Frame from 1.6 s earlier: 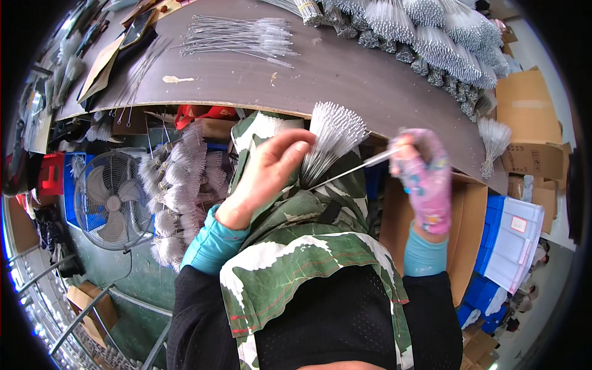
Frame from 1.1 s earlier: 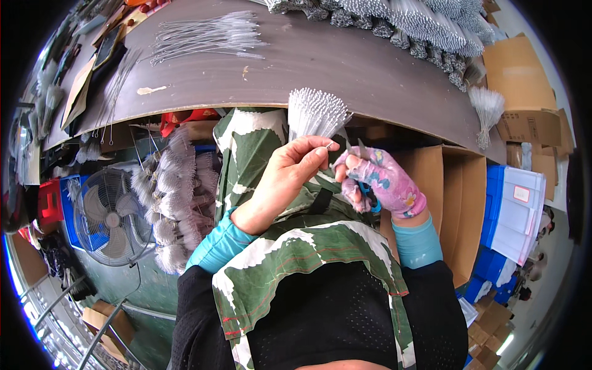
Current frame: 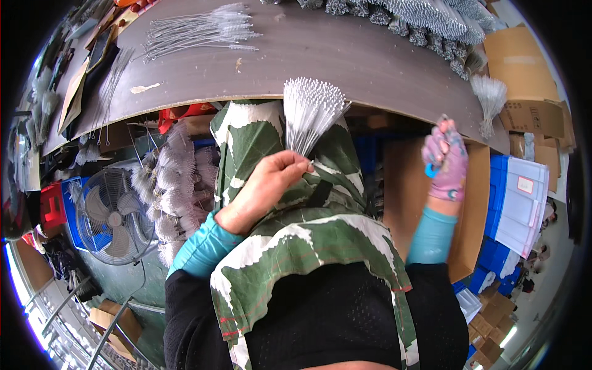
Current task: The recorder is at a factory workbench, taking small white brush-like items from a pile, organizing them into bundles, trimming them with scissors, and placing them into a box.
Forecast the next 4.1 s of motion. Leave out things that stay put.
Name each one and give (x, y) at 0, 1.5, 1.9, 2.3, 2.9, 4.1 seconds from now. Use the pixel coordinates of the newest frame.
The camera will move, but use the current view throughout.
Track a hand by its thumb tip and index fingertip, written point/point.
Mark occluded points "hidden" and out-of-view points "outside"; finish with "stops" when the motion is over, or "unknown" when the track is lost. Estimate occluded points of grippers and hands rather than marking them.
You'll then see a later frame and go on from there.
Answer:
bundle of white wire brushes: (311, 111) (311, 111) (311, 111) (304, 126) stops
blue-handled scissors: (438, 148) (371, 127) (338, 98) (320, 99) (322, 96) (318, 100)
left hand: (307, 165)/(312, 170) (231, 37)/(235, 21) (287, 112)/(289, 101) (296, 110)/(297, 99) (281, 97)/(282, 97) (295, 116)/(295, 108)
right hand: (453, 121)/(445, 129) (366, 119)/(359, 114) (324, 97)/(320, 85) (311, 109)/(304, 88) (308, 108)/(302, 87) (310, 110)/(302, 93)

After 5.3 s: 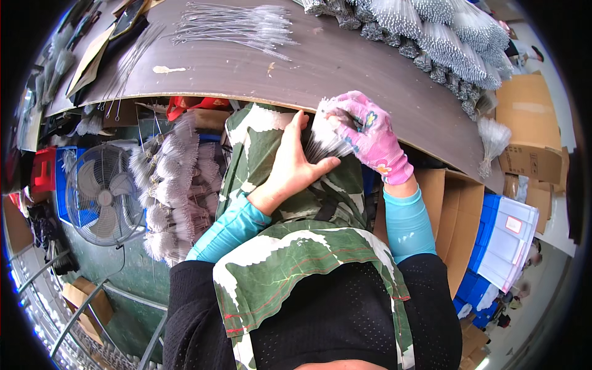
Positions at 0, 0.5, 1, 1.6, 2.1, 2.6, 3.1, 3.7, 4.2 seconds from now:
blue-handled scissors: (350, 120) (373, 135) (371, 136) (362, 118) (344, 133) (383, 117) (374, 128) (370, 138) (394, 118)
left hand: (335, 161)/(301, 112) (339, 162)/(323, 130) (339, 156)/(335, 137) (343, 158)/(331, 138) (345, 160)/(332, 137) (337, 169)/(344, 143) (334, 170)/(342, 145) (338, 162)/(329, 138) (339, 157)/(336, 139)
right hand: (336, 123)/(334, 108) (367, 127)/(357, 127) (358, 130)/(354, 125) (347, 112)/(341, 101) (337, 133)/(329, 111) (365, 108)/(362, 96) (355, 137)/(363, 108) (345, 145)/(358, 113) (375, 116)/(372, 108)

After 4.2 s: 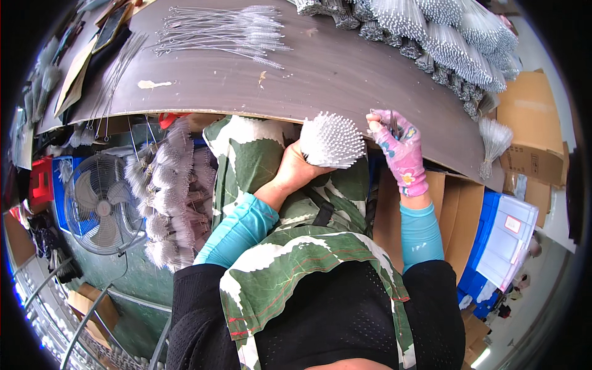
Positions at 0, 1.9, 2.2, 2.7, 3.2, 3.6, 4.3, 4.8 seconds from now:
bundle of white wire brushes: (331, 141) (339, 151) (333, 136) (331, 132) (330, 127) (335, 139) stops
blue-handled scissors: (394, 128) (330, 100) (324, 80) (332, 66) (396, 17) (374, 5) (326, 29) (336, 91)
thin white wire brush: hidden hidden hidden (306, 93) (346, 60) (335, 51) hidden hidden
left hand: (337, 166)/(334, 146) (333, 179)/(326, 140) (330, 173)/(325, 135) (328, 166)/(325, 135) (329, 162)/(328, 134) (338, 172)/(315, 134) (339, 170)/(323, 138) (339, 171)/(324, 132)
right hand: (374, 126)/(371, 117) (326, 119)/(321, 115) (309, 93)/(308, 91) (313, 67)/(309, 67) (368, 3)/(366, 4) outside (305, 36)/(305, 33) (327, 109)/(321, 106)

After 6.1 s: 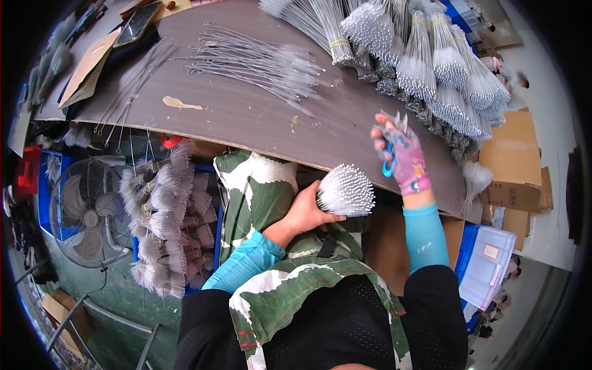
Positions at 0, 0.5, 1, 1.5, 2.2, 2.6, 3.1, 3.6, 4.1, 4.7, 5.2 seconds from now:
bundle of white wire brushes: (345, 191) (331, 182) (331, 183) (325, 182) (324, 184) (326, 182) (330, 179) (325, 178) stops
blue-handled scissors: (396, 141) (352, 97) (368, 126) (367, 203) (380, 192) (373, 187) (378, 187) (377, 209) (392, 223) (386, 231) (385, 231)
thin white wire brush: (333, 99) (313, 82) hidden hidden hidden hidden hidden hidden hidden hidden hidden
left hand: (343, 217)/(329, 186) (335, 211)/(321, 176) (336, 212)/(326, 175) (339, 207)/(339, 181) (321, 196)/(323, 184) (321, 195)/(322, 183) (334, 205)/(328, 178) (332, 226)/(343, 212) (365, 227)/(356, 223) (363, 229)/(356, 225) (363, 232)/(356, 227)
right hand: (388, 125)/(378, 117) (339, 97)/(334, 94) (359, 127)/(350, 118) (349, 209)/(347, 187) (380, 184)/(374, 190) (370, 188)/(377, 194) (368, 208)/(363, 187) (359, 210)/(367, 196) (393, 222)/(382, 210) (385, 237)/(381, 230) (382, 237)/(379, 234)

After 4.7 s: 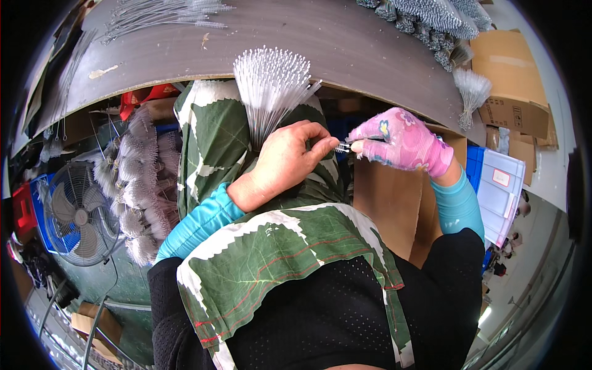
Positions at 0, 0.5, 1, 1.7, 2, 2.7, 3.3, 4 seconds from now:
bundle of white wire brushes: (271, 90) (271, 90) (271, 90) (271, 90) (271, 90) (270, 89) (265, 97) (270, 106)
blue-handled scissors: (363, 142) (361, 142) (357, 141) (358, 145) (353, 147) (325, 99) (317, 103) (334, 110)
left hand: (333, 144)/(324, 140) (333, 147)/(324, 142) (332, 145)/(324, 140) (333, 148)/(324, 143) (330, 150)/(323, 145) (291, 144)/(234, 89) (289, 112)/(281, 91) (276, 108)/(272, 88)
right hand: (361, 149)/(357, 142) (357, 149)/(356, 147) (358, 140)/(356, 145) (358, 151)/(358, 150) (354, 155)/(356, 152) (303, 116)/(305, 79) (306, 113)/(305, 80) (342, 89)/(312, 103)

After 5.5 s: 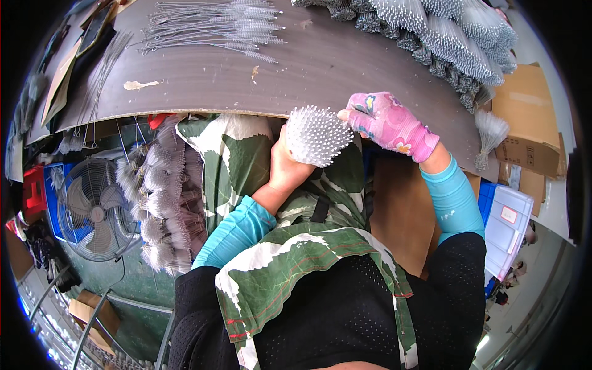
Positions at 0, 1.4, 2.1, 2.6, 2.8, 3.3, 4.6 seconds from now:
bundle of white wire brushes: (316, 136) (315, 133) (334, 145) stops
blue-handled scissors: (353, 118) (341, 109) (444, 177) (388, 201) (384, 196) (384, 197) (389, 177)
thin white wire brush: hidden hidden (378, 179) (359, 173) (361, 174) (364, 182) (361, 184)
left hand: (325, 150)/(308, 127) (326, 160)/(315, 129) (268, 153)/(274, 127) (357, 183)/(365, 174) (357, 182)/(366, 172) (356, 187)/(364, 179) (360, 186)/(367, 187)
right hand: (342, 117)/(357, 117) (337, 117)/(335, 106) (433, 165)/(433, 154) (389, 184)/(376, 195) (378, 184)/(368, 201) (381, 191)/(371, 205) (391, 168)/(373, 163)

